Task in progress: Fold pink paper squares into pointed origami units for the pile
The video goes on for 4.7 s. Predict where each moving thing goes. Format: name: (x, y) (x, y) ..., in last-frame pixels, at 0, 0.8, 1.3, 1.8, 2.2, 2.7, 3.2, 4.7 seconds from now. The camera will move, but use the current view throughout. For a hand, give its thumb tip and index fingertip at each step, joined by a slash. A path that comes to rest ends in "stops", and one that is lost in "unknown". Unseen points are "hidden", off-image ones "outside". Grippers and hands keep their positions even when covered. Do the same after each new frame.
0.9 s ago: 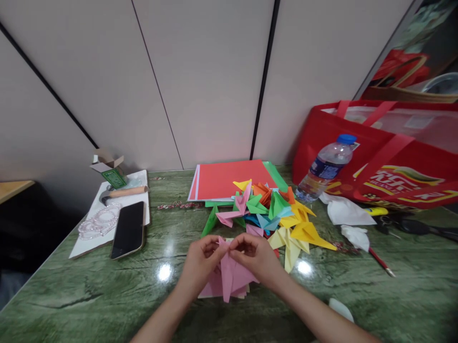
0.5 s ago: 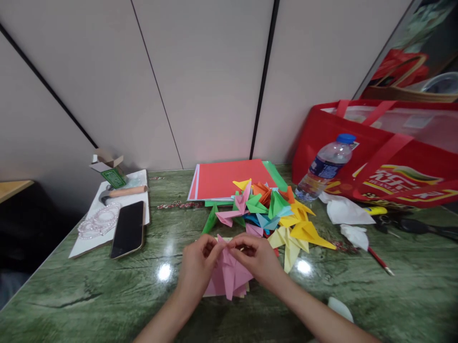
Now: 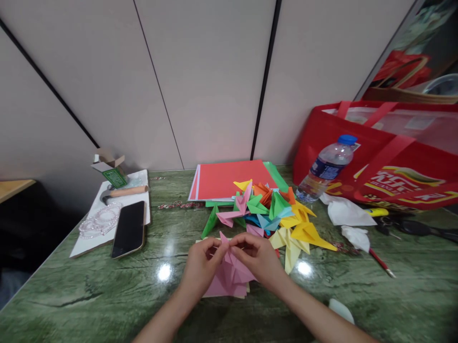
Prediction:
right hand: (231, 248)/(228, 248) (230, 250)/(225, 245) (229, 255)/(220, 245) (235, 240)/(226, 226) (245, 239)/(236, 215) (244, 234)/(241, 212) (242, 231)/(243, 208) (235, 239)/(232, 231)

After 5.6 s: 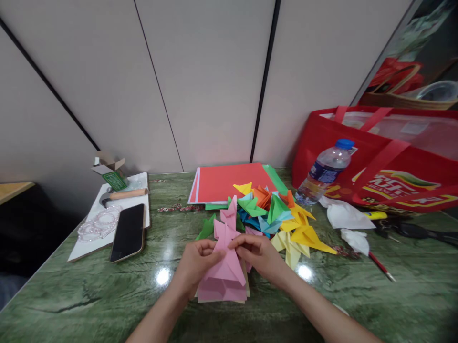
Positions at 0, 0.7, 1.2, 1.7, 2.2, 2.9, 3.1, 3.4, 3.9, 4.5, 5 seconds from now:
pink folded origami unit: (227, 261) (226, 251) (229, 246) (226, 250) (228, 247) (227, 248) (227, 247) (229, 243) (230, 241) (229, 251) (227, 254)
left hand: (230, 252)/(225, 253) (231, 254)/(228, 255) (236, 254)/(235, 254) (238, 257)/(234, 259) (238, 261)/(238, 253) (236, 261)/(234, 257) (234, 258)/(233, 255) (234, 255)/(235, 245) (236, 264)/(238, 237) (239, 267)/(230, 243) (231, 248)/(231, 247)
right hand: (235, 251)/(228, 250) (231, 255)/(234, 253) (233, 249)/(242, 245) (233, 253)/(227, 251) (234, 249)/(230, 243) (234, 257)/(230, 249) (234, 254)/(230, 248) (238, 245)/(234, 240) (242, 238)/(239, 230) (238, 241)/(233, 240) (232, 265)/(227, 247)

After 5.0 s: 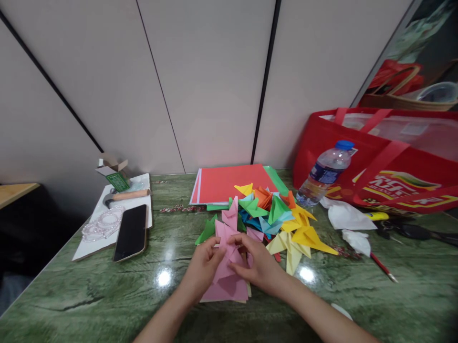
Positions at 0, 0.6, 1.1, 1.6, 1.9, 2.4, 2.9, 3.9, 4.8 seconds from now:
pink folded origami unit: (228, 253) (227, 252) (224, 252) (226, 255) (229, 252) (222, 259) (229, 269) (228, 272) (229, 249)
left hand: (233, 248)/(233, 247) (228, 251)/(229, 238) (228, 252)/(228, 240) (239, 256)/(242, 255) (242, 270)/(244, 246) (231, 248)/(232, 251) (231, 251)/(228, 248) (232, 254)/(230, 255) (232, 255)/(234, 256)
right hand: (233, 265)/(228, 247) (242, 243)/(234, 246) (243, 256)/(229, 246) (236, 251)/(235, 243) (240, 245)/(236, 238) (234, 259)/(226, 241) (235, 251)/(228, 238) (234, 258)/(228, 253) (235, 253)/(233, 253)

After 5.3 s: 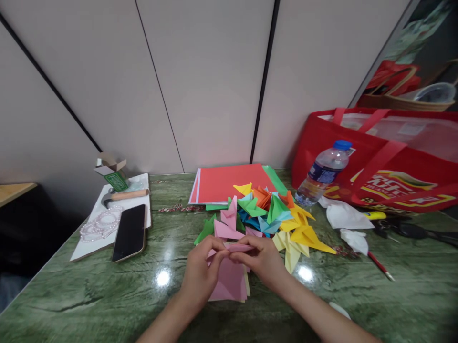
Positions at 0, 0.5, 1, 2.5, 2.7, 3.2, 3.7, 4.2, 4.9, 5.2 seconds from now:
pink folded origami unit: (232, 249) (227, 244) (225, 240) (248, 204) stops
pink paper square: (228, 280) (228, 280) (228, 280) (227, 248) (226, 245) (216, 231) (223, 239) (225, 247) stops
left hand: (226, 250)/(226, 257) (221, 242)/(219, 248) (215, 233)/(210, 227) (225, 256)/(227, 263) (224, 250)/(227, 248) (225, 246)/(197, 215) (222, 242)/(209, 219) (222, 243)/(215, 234) (220, 240)/(214, 234) (219, 239)/(212, 235)
right hand: (230, 256)/(231, 253) (229, 252)/(231, 248) (240, 249)/(236, 255) (235, 245)/(230, 240) (232, 252)/(229, 251) (245, 244)/(242, 245) (244, 238)/(241, 240) (242, 238)/(241, 235) stops

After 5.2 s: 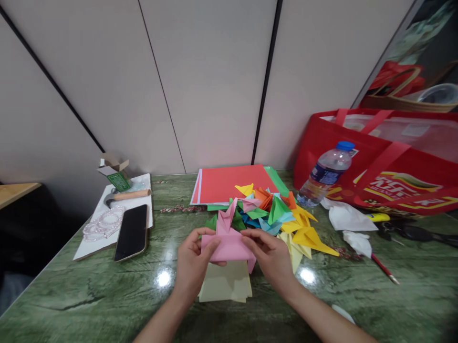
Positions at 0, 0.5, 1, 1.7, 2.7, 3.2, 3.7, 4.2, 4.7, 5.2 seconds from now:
pink paper square: (227, 248) (226, 248) (226, 248) (229, 253) (232, 259) (232, 267) (230, 248) stops
left hand: (221, 240)/(214, 235) (221, 239)/(215, 235) (220, 239)/(214, 236) (225, 242)/(218, 239) (226, 244)/(224, 245) (227, 245)/(227, 244) (233, 249)/(233, 251) (225, 240)/(224, 247) (222, 238)/(221, 244) (219, 235)/(221, 244)
right hand: (244, 238)/(240, 237) (244, 238)/(240, 236) (243, 240)/(241, 237) (239, 243)/(235, 243) (235, 251)/(232, 251) (233, 257)/(227, 258) (239, 244)/(234, 242) (237, 246)/(234, 244) stops

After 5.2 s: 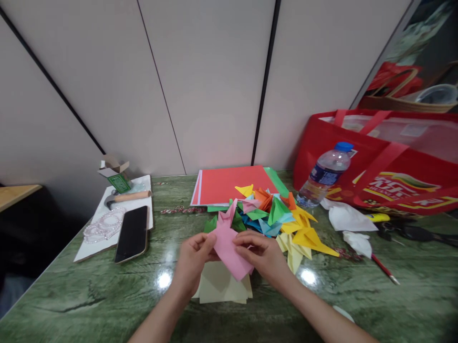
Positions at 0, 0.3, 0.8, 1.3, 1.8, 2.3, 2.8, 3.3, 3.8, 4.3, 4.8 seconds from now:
pink paper square: (231, 251) (231, 247) (227, 242) (227, 242) (229, 240) (229, 240) (230, 238) (243, 223) (239, 225) (245, 225) (255, 228)
left hand: (220, 236)/(221, 245) (238, 253)/(241, 261) (231, 244)/(233, 252) (230, 244)/(232, 251) (233, 248)/(232, 256) (230, 243)/(231, 257) (230, 244)/(227, 239) (225, 238)/(230, 241) (207, 227)/(212, 228) (207, 227)/(209, 228) (220, 241)/(224, 232)
right hand: (236, 248)/(233, 245) (239, 245)/(234, 241) (238, 248)/(232, 238) (238, 251)/(232, 238) (238, 250)/(234, 236) (237, 250)/(234, 238) (239, 246)/(236, 237) (251, 233)/(249, 223) (248, 236)/(245, 227) (250, 233)/(248, 225) (256, 226)/(255, 229)

